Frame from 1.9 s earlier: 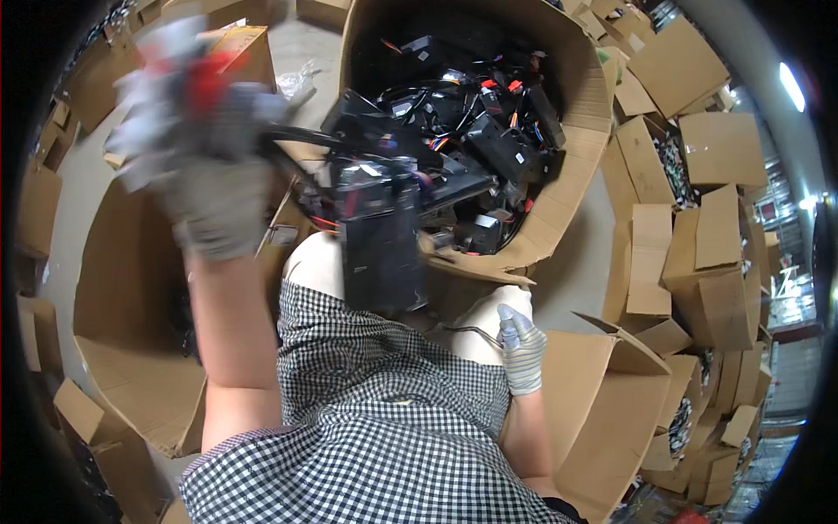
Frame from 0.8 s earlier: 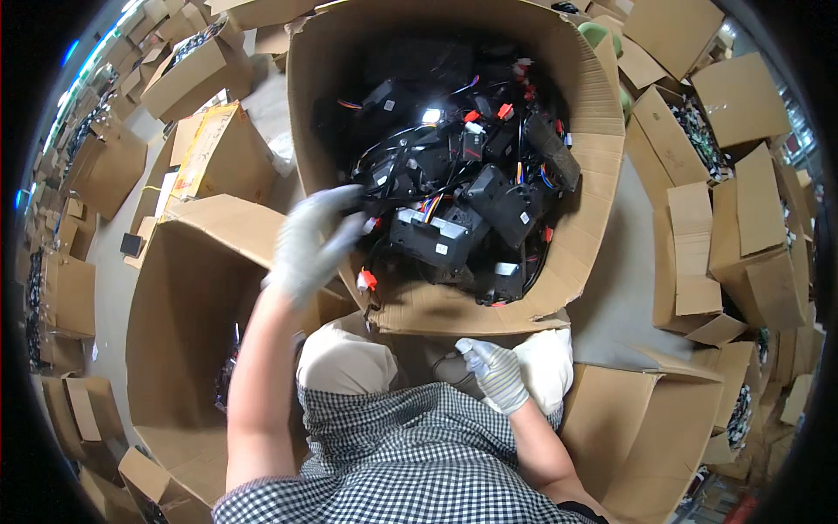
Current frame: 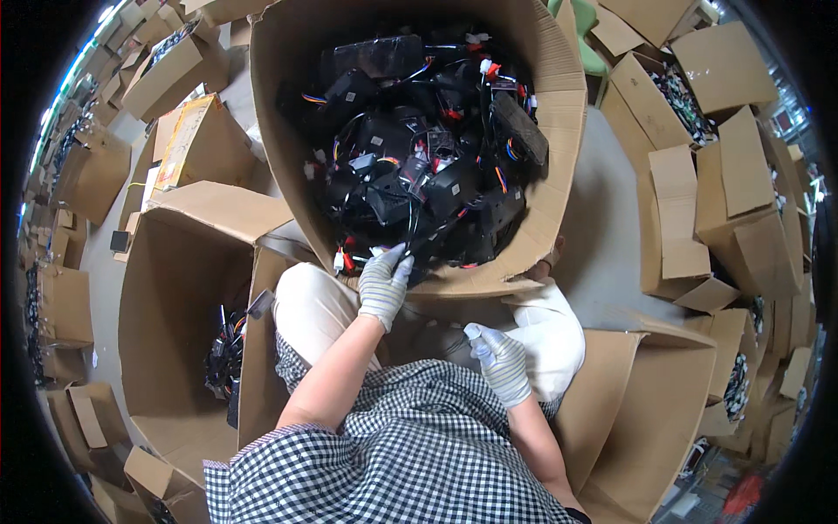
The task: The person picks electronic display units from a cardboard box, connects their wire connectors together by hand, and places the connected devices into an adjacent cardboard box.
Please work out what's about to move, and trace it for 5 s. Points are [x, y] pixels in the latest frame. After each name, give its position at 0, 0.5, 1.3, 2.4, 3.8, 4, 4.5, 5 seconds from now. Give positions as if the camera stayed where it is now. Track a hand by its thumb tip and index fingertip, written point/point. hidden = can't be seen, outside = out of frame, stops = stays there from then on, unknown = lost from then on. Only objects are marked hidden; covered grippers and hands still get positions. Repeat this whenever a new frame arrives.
white test plug with cable: [475, 337] [452, 274] [461, 319] [420, 362] [454, 208] [464, 205] [411, 335] [418, 358]
black display unit with wires: [458, 236] [444, 243] [458, 261] [467, 254] [479, 214] [489, 211] [444, 265] [450, 255]
black display unit with wires: hidden hidden hidden hidden [414, 246] [427, 240] [410, 250] [400, 260]
left hand: [410, 260]/[403, 244] [394, 336]/[399, 328] [416, 384]/[427, 356] [411, 360]/[425, 342] [418, 351]/[425, 341] [422, 352]/[428, 342] [386, 321]/[392, 299] [395, 335]/[400, 314]
right hand: [474, 339]/[470, 326] [456, 275]/[441, 279] [461, 325]/[450, 322] [424, 357]/[416, 378] [450, 207]/[448, 212] [465, 198]/[457, 204] [419, 347]/[409, 341] [418, 378]/[416, 366]

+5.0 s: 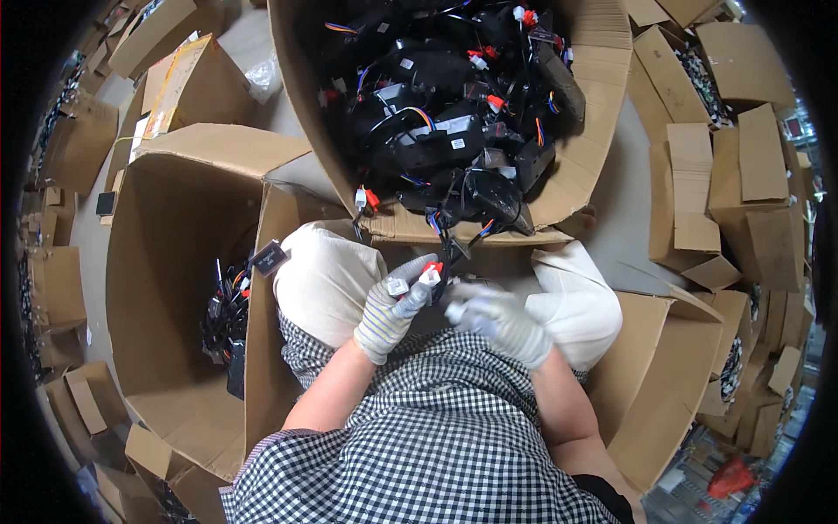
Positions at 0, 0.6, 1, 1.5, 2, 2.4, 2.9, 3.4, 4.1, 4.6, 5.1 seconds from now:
white test plug with cable: [454, 312] [466, 327] [475, 336] [481, 319] [367, 163] [438, 205] [460, 295] [463, 285] [472, 297] [469, 311] [473, 319]
black display unit with wires: [495, 196] [498, 208] [476, 230] [485, 219] [488, 213] [490, 208] [494, 198] [501, 214] hidden hidden hidden
black display unit with wires: [432, 200] [430, 205] [413, 233] [431, 236] [426, 224] hidden hidden hidden hidden hidden hidden
black display unit with wires: hidden [432, 152] [432, 152] [432, 152] [434, 159] [436, 165] [477, 189] [494, 185] [499, 185] [493, 197] [478, 217]
left hand: [432, 285]/[433, 261] [468, 346]/[477, 317] [472, 353]/[486, 347] [483, 345]/[493, 326] [478, 335]/[487, 338] [436, 283]/[444, 264] [417, 258]/[423, 243] [442, 292]/[437, 268] [445, 295]/[446, 281] [451, 324]/[452, 310] [465, 334]/[461, 319]
right hand: [455, 335]/[451, 321] [488, 316]/[475, 342] [489, 331]/[484, 356] [491, 324]/[495, 326] [371, 164]/[381, 160] [442, 213]/[442, 210] [467, 301]/[470, 298] [475, 289]/[463, 314] [490, 292]/[469, 312] [481, 306]/[466, 331] [478, 313]/[472, 337]

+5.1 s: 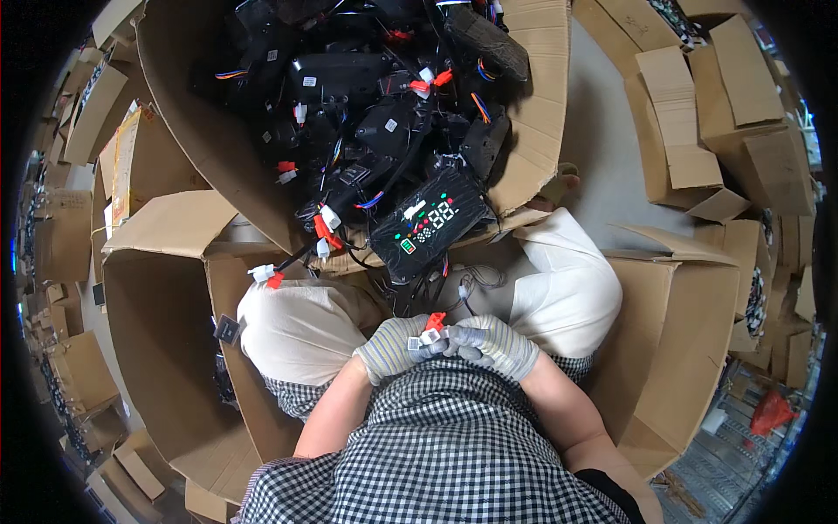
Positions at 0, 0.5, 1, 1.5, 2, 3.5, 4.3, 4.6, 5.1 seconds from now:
white test plug with cable: [448, 333] [435, 128] [395, 304] [403, 305] [438, 335] hidden [406, 353] [419, 329] [407, 339]
left hand: [444, 348]/[440, 330] [440, 348]/[445, 339] [341, 303]/[351, 265] [382, 311]/[396, 307] [426, 342]/[434, 334] [377, 330]/[393, 295] [377, 330]/[404, 296] [363, 310]/[386, 286] [389, 305]/[406, 292]
right hand: [450, 328]/[451, 351] [444, 125]/[430, 138] [404, 310]/[398, 304] [418, 312]/[415, 312] [465, 331]/[451, 324] [442, 295]/[437, 286] [412, 368]/[407, 352] [431, 342]/[427, 319] [436, 342]/[426, 323]

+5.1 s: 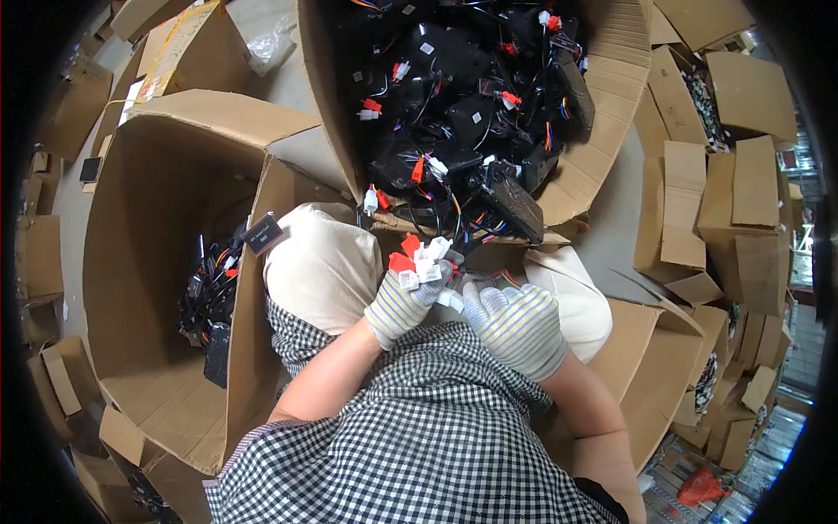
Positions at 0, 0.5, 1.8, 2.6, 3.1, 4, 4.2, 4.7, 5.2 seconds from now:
white test plug with cable: [454, 301] [467, 373] [459, 259] [470, 310] hidden hidden hidden hidden [487, 283]
black display unit with wires: [511, 203] [515, 269] hidden hidden hidden hidden hidden hidden hidden
black display unit with wires: hidden [454, 208] [466, 223] [473, 234] [469, 227] [419, 164] [436, 184] [432, 188] [421, 180]
left hand: [446, 264]/[456, 261] [475, 352]/[480, 341] [430, 328]/[436, 305] [416, 295]/[415, 294] [425, 305]/[432, 291] [451, 322]/[457, 309] [452, 327]/[457, 324] [416, 287]/[426, 283] [405, 274]/[421, 272]
right hand: [481, 310]/[479, 290] [483, 378]/[481, 370] [468, 273]/[464, 270] [479, 319]/[478, 314] [448, 317]/[446, 313] [433, 197]/[436, 183] [454, 200]/[445, 196] [450, 243]/[453, 215] [497, 300]/[480, 301]

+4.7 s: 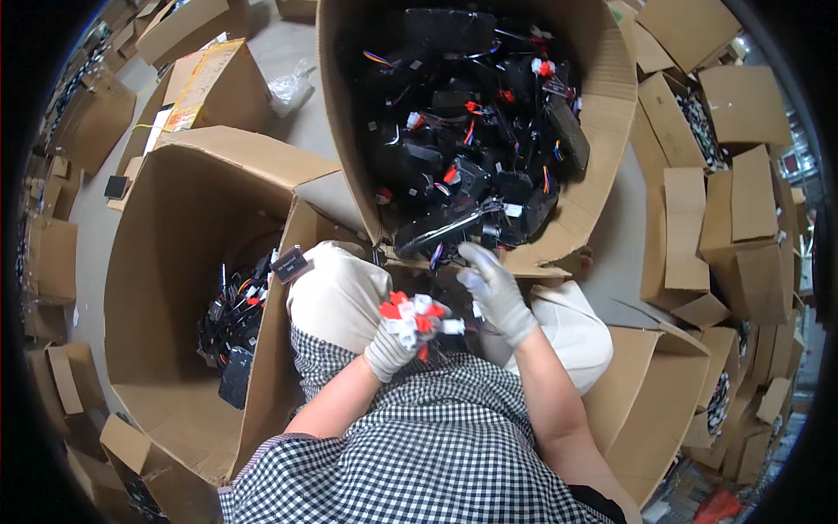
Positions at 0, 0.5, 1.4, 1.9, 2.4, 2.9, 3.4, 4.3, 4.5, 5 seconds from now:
white test plug with cable: hidden [492, 314] hidden hidden hidden hidden hidden [474, 308] [472, 301] [510, 262]
black display unit with wires: [443, 229] [433, 222] [433, 224] [420, 209] [460, 197] [439, 215] [443, 217] [452, 203] [444, 205] [429, 207]
black display unit with wires: hidden hidden hidden hidden [546, 240] [493, 218] [493, 218] [485, 250] [493, 236] [499, 247]
left hand: [429, 317]/[437, 314] [419, 306]/[433, 306] [437, 331]/[443, 317] [430, 350]/[445, 346] [500, 362]/[511, 338] [471, 339]/[481, 313] [470, 350]/[474, 338] [422, 273]/[424, 273] [398, 268]/[405, 268] [448, 284]/[448, 282]
right hand: [459, 279]/[462, 254] [501, 329]/[486, 331] [471, 311]/[466, 312] [434, 254]/[435, 223] [481, 223]/[476, 222] [496, 337]/[484, 332] [457, 267]/[458, 261] [479, 316]/[473, 318] [481, 307]/[478, 307] [503, 276]/[494, 275]

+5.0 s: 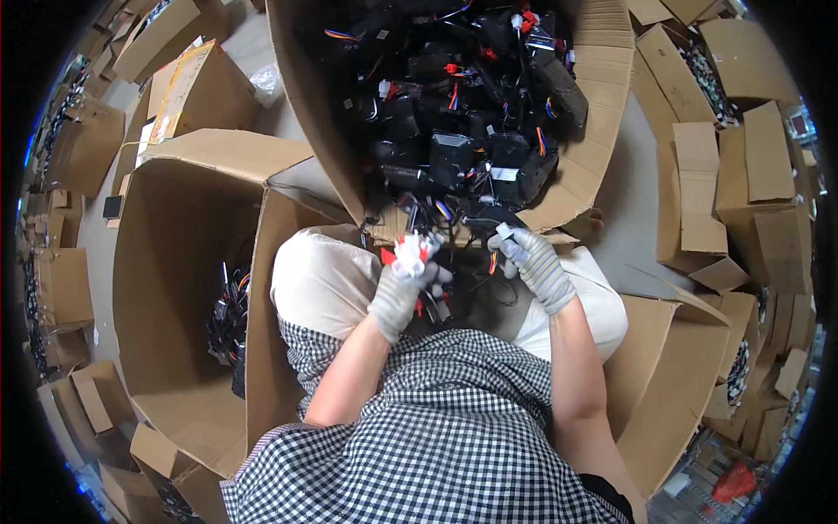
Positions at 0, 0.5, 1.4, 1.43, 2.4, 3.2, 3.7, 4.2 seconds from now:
white test plug with cable: [504, 232] [482, 265] [486, 298] [486, 299] [463, 308] [482, 336] [492, 321] [475, 339]
black display unit with wires: [409, 181] [416, 178] [424, 175] [425, 175] hidden [394, 198] [382, 199] [379, 198]
black display unit with wires: [487, 217] [503, 227] [511, 220] [512, 220] [508, 223] [506, 225] [501, 223] [497, 222]
left hand: [437, 262]/[438, 259] [435, 302]/[434, 274] [455, 315]/[455, 303] [454, 316]/[454, 304] [432, 279]/[431, 277] [468, 354]/[480, 327] [428, 293]/[438, 284] [451, 295]/[448, 292]
right hand: [497, 248]/[489, 247] [497, 267]/[478, 279] [498, 296]/[489, 320] [498, 298]/[487, 321] [469, 307]/[454, 316] [499, 337]/[474, 345] [496, 334]/[499, 323] [495, 351]/[499, 335]

